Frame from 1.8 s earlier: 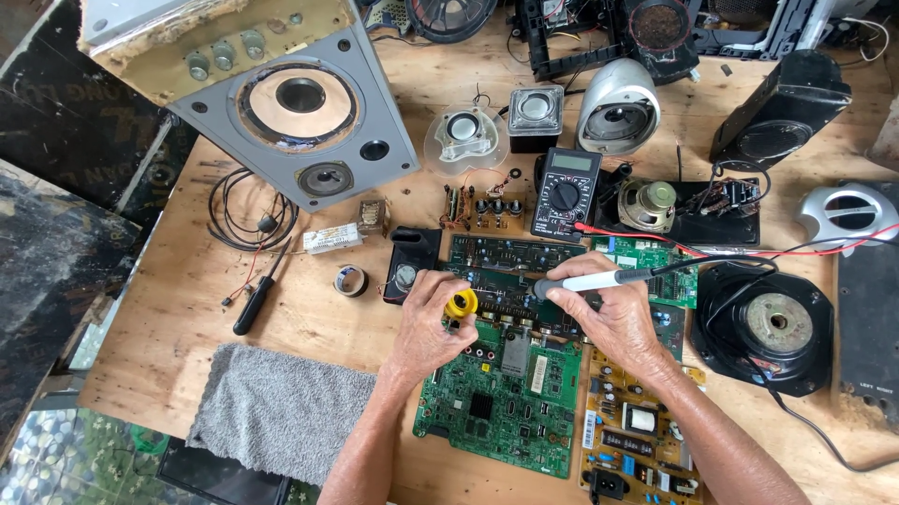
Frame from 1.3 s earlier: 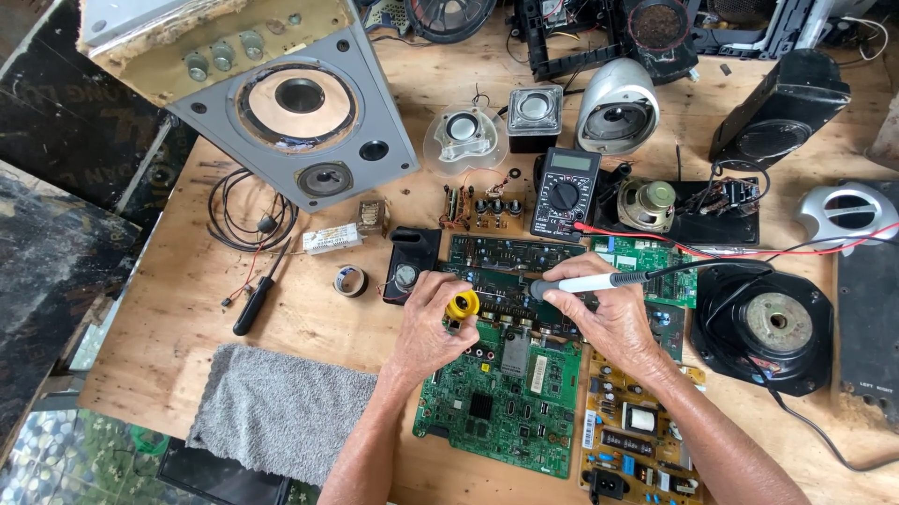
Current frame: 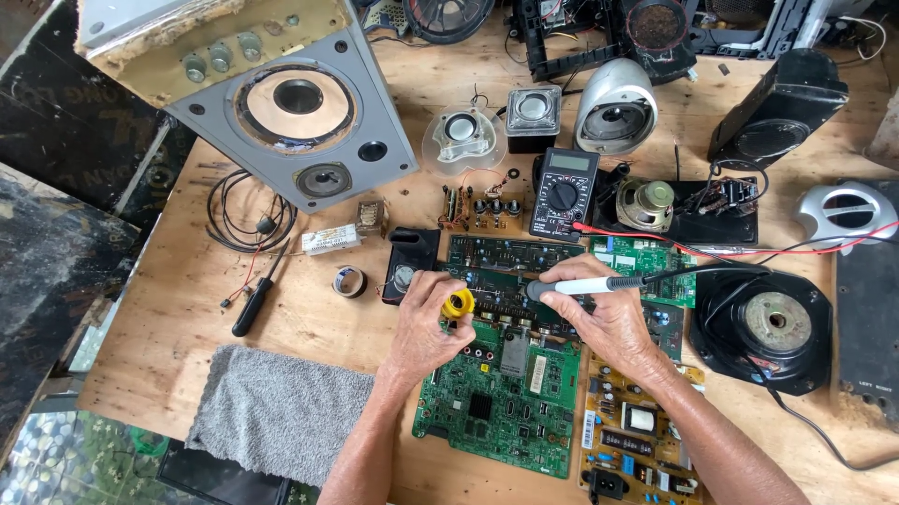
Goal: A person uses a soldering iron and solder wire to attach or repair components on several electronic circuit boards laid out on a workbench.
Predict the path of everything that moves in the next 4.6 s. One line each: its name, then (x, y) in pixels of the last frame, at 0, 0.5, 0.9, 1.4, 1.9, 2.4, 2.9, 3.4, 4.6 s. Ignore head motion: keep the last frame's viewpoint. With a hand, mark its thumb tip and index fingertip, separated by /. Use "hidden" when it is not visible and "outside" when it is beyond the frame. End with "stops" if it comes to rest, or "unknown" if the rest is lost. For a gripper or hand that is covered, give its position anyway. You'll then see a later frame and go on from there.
white and grey soldering iron: (580, 286) (579, 286) (576, 287) (582, 285) (638, 283) (672, 343) (653, 362) (644, 368) (641, 376)
yellow solder wire spool: (458, 303) (456, 303) (456, 303) (455, 303) (473, 313) (498, 346) (505, 360) (509, 367) (510, 372)
left hand: (462, 318)/(463, 289) (460, 317)/(462, 288) (459, 317)/(461, 288) (458, 315)/(460, 289) (477, 329)/(482, 300) (497, 362)/(515, 332) (499, 377)/(515, 345) (503, 383)/(519, 353) (509, 388)/(512, 357)
right hand: (546, 292)/(542, 279) (544, 293)/(540, 280) (545, 293)/(539, 280) (547, 291)/(544, 277) (596, 290)/(592, 275) (630, 343)/(628, 329) (612, 359)/(611, 344) (602, 368)/(602, 351) (601, 376)/(600, 355)

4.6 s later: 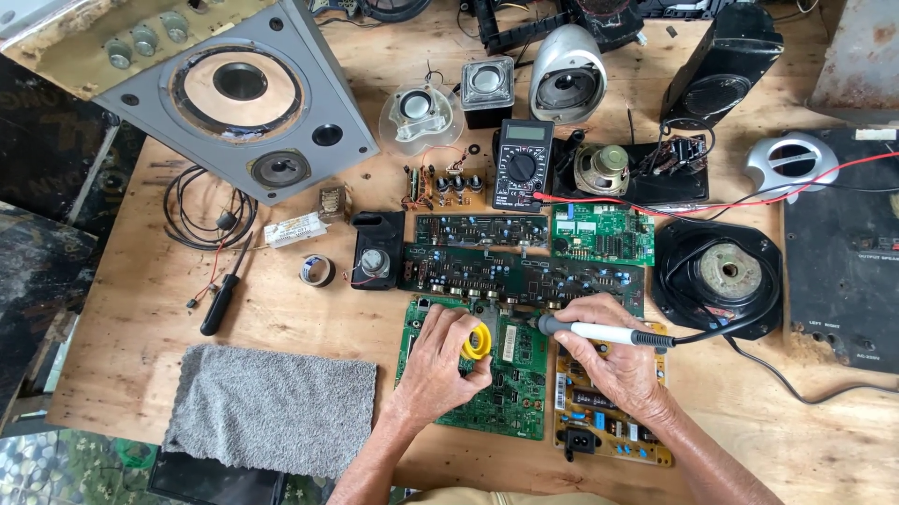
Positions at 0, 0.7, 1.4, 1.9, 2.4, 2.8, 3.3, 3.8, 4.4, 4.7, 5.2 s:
white and grey soldering iron: (598, 331) (597, 335) (594, 337) (594, 338) (591, 342) (591, 343) (593, 337) (649, 274) (560, 247) (558, 249) (550, 255)
yellow solder wire spool: (476, 341) (476, 343) (475, 343) (475, 345) (475, 347) (476, 349) (477, 348) (425, 307) (441, 300) stops
left hand: (477, 356)/(477, 325) (477, 357)/(476, 328) (475, 359)/(474, 327) (475, 361)/(474, 330) (473, 361)/(473, 331) (474, 364)/(475, 330) (475, 362)/(475, 331) (432, 323)/(426, 295) (445, 317)/(445, 289) stops
right hand: (560, 334)/(559, 315) (556, 338)/(558, 317) (553, 338)/(555, 317) (553, 338)/(555, 319) (551, 343)/(552, 321) (551, 342)/(551, 320) (555, 339)/(555, 318) (604, 271)/(598, 264) (524, 256)/(521, 248) (523, 257)/(519, 250) (517, 262)/(512, 255)

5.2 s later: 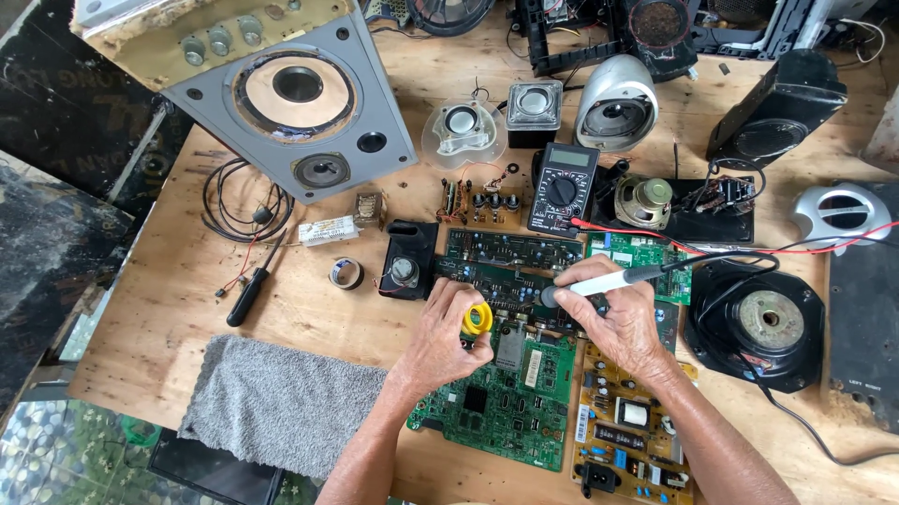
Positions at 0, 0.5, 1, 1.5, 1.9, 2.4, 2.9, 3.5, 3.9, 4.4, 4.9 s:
white and grey soldering iron: (594, 285) (594, 285) (589, 289) (586, 289) (586, 289) (584, 291) (583, 292) (577, 296) stops
yellow solder wire spool: (476, 318) (473, 319) (473, 319) (471, 319) (467, 318) (464, 316) (459, 316) (455, 315) (449, 314) stops
left hand: (478, 334)/(480, 307) (475, 335)/(478, 308) (476, 336)/(477, 309) (474, 335)/(474, 308) (471, 335)/(471, 307) (467, 333)/(467, 306) (464, 332)/(461, 306) (458, 332)/(455, 308) (453, 331)/(450, 306) stops
right hand: (559, 288)/(554, 281) (559, 286)/(555, 277) (554, 292)/(552, 282) (550, 295)/(549, 284) (552, 292)/(549, 280) (549, 293)/(545, 281) (548, 296)/(545, 284) (542, 303)/(540, 285) stops

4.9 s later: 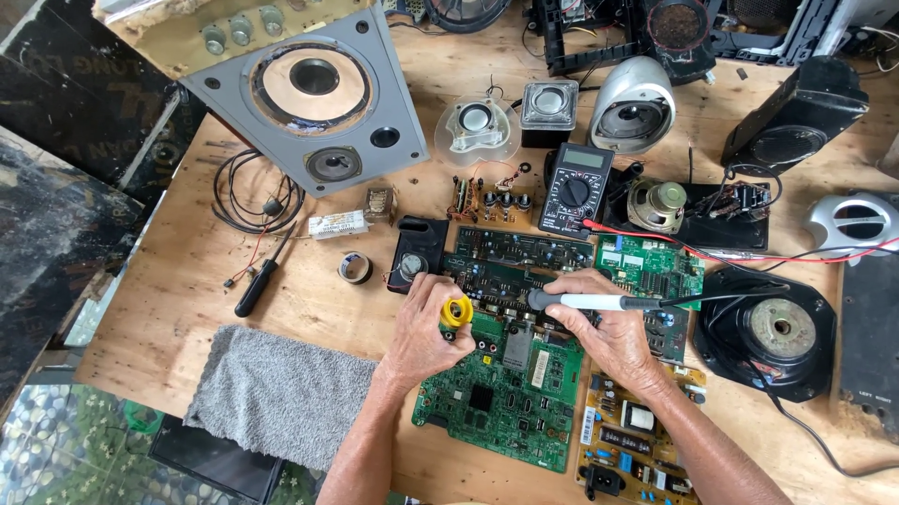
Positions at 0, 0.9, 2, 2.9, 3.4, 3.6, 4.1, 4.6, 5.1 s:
white and grey soldering iron: (587, 302) (591, 299) (586, 351) (559, 308) (556, 315) (560, 313) (565, 313) stops
yellow solder wire spool: (457, 310) (463, 311) (441, 296) (469, 305) (485, 315) stops
left hand: (459, 327)/(459, 303) (470, 325)/(467, 303) (451, 310)/(442, 293) (452, 309)/(461, 300) (468, 314)/(476, 307) (468, 316)/(477, 311) stops
right hand: (551, 306)/(546, 288) (554, 302)/(550, 288) (536, 349)/(544, 339) (505, 296)/(501, 282) (505, 302)/(506, 298) (508, 299)/(512, 302) (509, 305)/(513, 309) (511, 308)/(510, 303) (514, 304)/(508, 300)

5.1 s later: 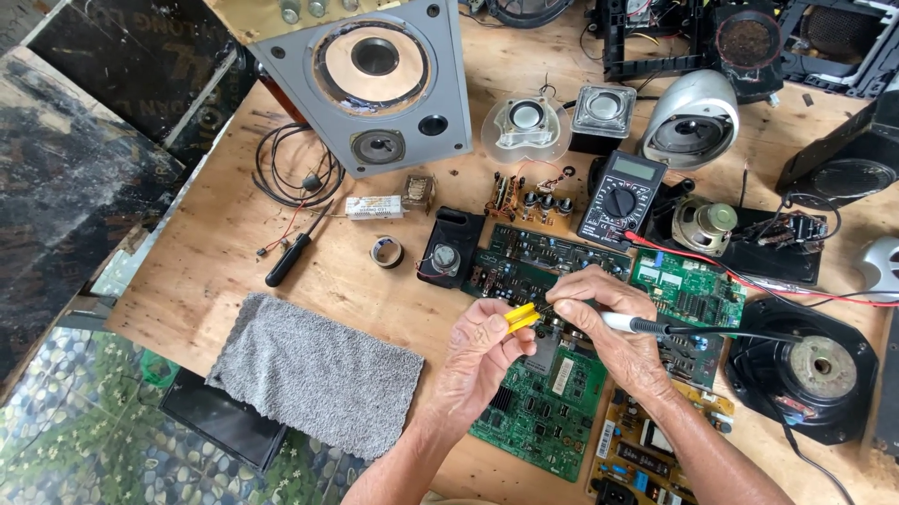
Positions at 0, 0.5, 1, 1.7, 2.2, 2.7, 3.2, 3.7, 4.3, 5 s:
white and grey soldering iron: (611, 320) (632, 321) (660, 330) (657, 282) (639, 264) (689, 256) (789, 308) (831, 390) (815, 380) (791, 349)
yellow solder wire spool: (520, 318) (465, 336) (457, 375) (453, 350) (463, 320) (494, 309) (561, 320) (593, 347) (596, 356) (581, 339)
left hand: (508, 317)/(507, 310) (469, 350)/(455, 322) (470, 388)/(445, 366) (465, 363)/(442, 339) (473, 335)/(460, 310) (498, 327)/(496, 298) (555, 336)/(567, 312) (589, 365)/(603, 340) (594, 375)/(599, 347) (583, 358)/(586, 326)
right hand: (556, 305)/(550, 301) (574, 311)/(573, 307) (594, 326)/(585, 295) (583, 297)/(582, 279) (572, 276)/(571, 263) (621, 265)/(619, 252) (705, 293)/(705, 285) (753, 356)/(748, 353) (737, 356)/(739, 349) (719, 327)/(722, 320)

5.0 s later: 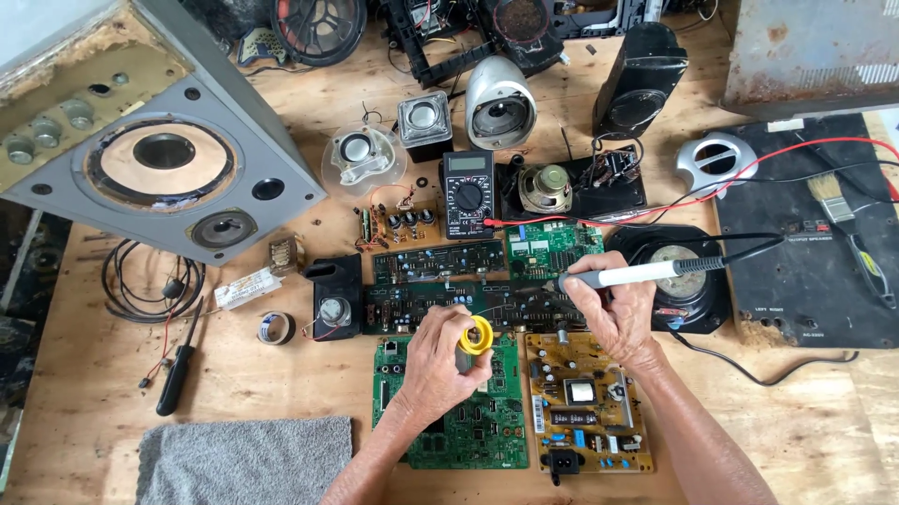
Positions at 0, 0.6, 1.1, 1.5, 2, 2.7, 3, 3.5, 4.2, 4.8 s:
white and grey soldering iron: (629, 275) (602, 273) stops
right hand: (571, 279)/(574, 271) (548, 279)/(550, 274) stops

